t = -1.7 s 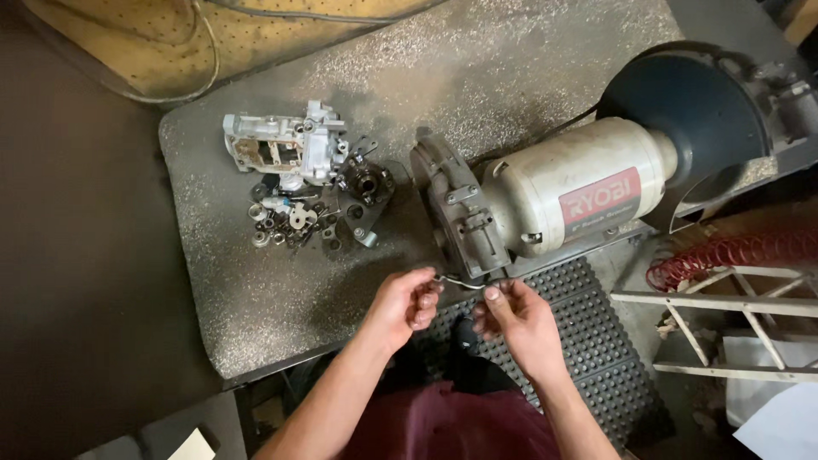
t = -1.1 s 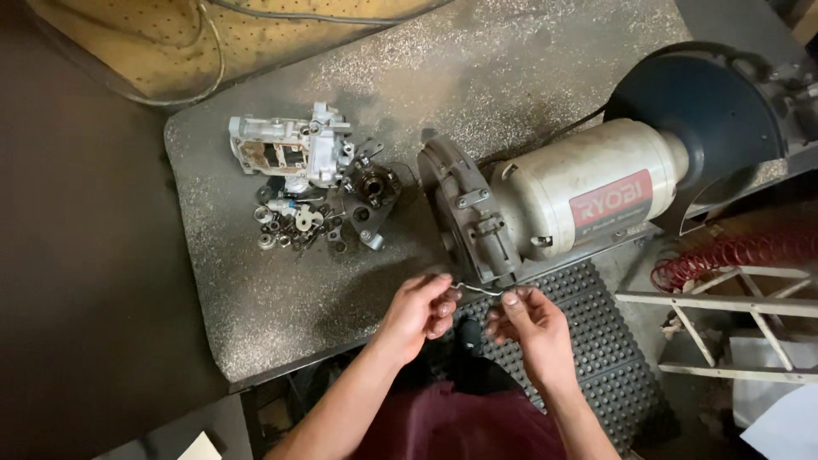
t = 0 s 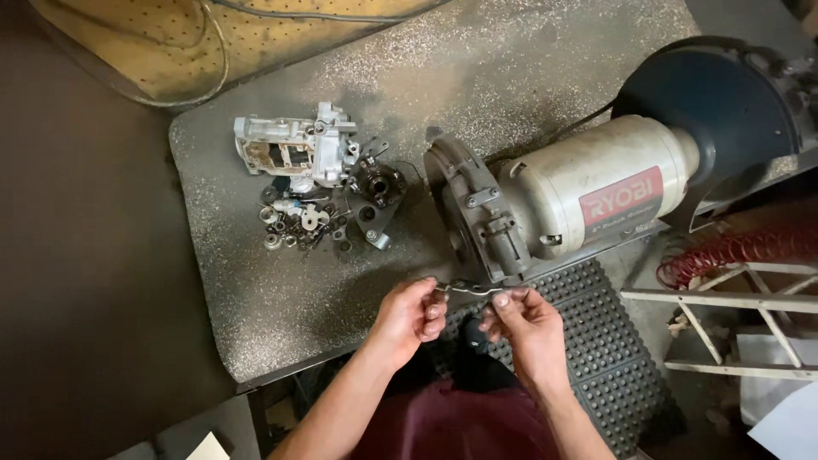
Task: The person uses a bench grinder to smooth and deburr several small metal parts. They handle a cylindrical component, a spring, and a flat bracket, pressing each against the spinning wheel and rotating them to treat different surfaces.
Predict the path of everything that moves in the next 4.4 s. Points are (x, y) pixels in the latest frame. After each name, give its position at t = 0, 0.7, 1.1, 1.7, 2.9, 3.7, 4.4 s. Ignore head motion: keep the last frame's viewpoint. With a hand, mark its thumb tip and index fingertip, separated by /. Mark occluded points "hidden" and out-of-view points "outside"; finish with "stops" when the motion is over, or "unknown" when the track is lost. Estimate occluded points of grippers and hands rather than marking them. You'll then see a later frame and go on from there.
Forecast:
flat silver metal lever bracket: (472, 291) (488, 289) (491, 290) (460, 296) (472, 285) (489, 335) (492, 299)
left hand: (435, 281)/(436, 297) (454, 278)/(461, 297) (458, 280)/(472, 302) (425, 285)/(436, 306) (440, 279)/(450, 295) (461, 315)/(451, 333) (481, 297)/(482, 305)
right hand: (497, 298)/(502, 303) (509, 297)/(515, 303) (511, 298)/(513, 303) (487, 299)/(494, 306) (496, 293)/(500, 303) (533, 336)/(516, 304) (500, 295)/(519, 318)

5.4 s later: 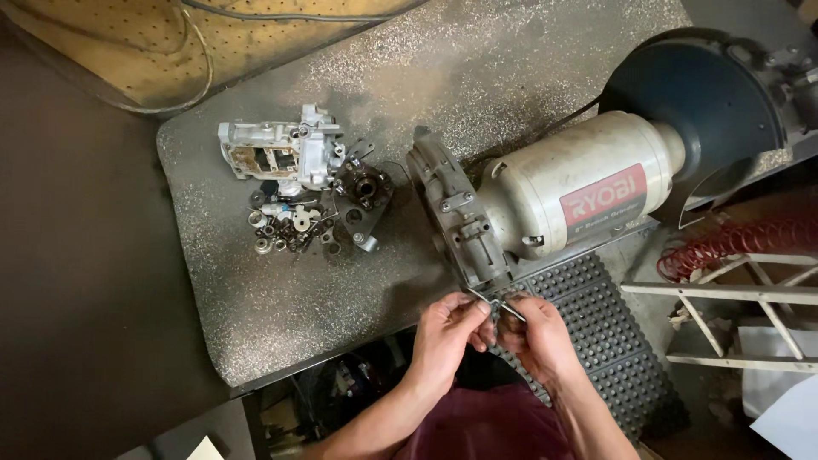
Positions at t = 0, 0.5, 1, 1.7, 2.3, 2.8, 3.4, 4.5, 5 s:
flat silver metal lever bracket: (496, 305) (475, 294) (475, 296) (469, 298) (484, 304) (495, 319) (492, 321) (470, 296) (467, 304)
left hand: (488, 304)/(487, 314) (466, 293)/(466, 300) (467, 297)/(466, 305) (457, 298)/(462, 302) (474, 307)/(473, 314) (485, 313)/(485, 319) (473, 305)/(473, 301) (448, 291)/(444, 298) (440, 314)/(444, 319)
right hand: (505, 302)/(529, 326) (483, 291)/(500, 317) (481, 295)/(498, 324) (478, 304)/(489, 321) (494, 315)/(494, 322) (505, 326)/(502, 339) (507, 315)/(491, 347) (511, 303)/(492, 298) (504, 315)/(494, 306)

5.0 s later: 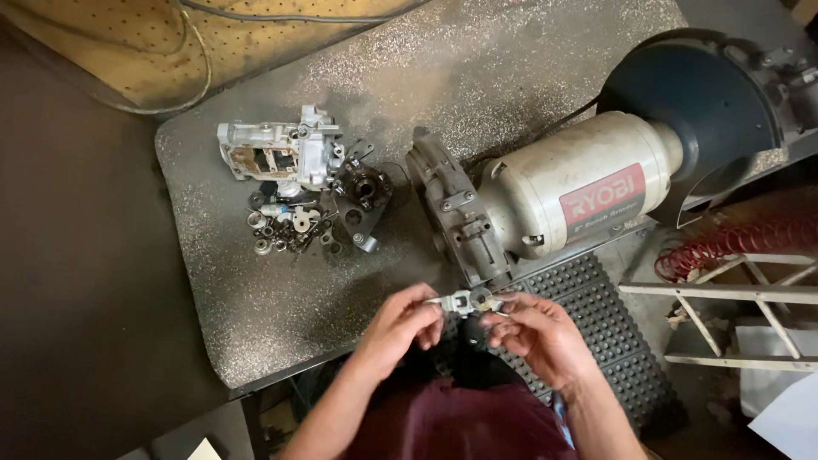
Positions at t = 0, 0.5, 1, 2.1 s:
flat silver metal lever bracket: (467, 303) (472, 300) (478, 305) (585, 295)
left hand: (440, 313)/(444, 318) (449, 302)/(445, 318) (460, 316)/(473, 316) (578, 326)/(581, 330)
right hand: (504, 314)/(493, 305) (504, 297)/(489, 305) (492, 301)/(484, 295) (587, 319)/(582, 297)

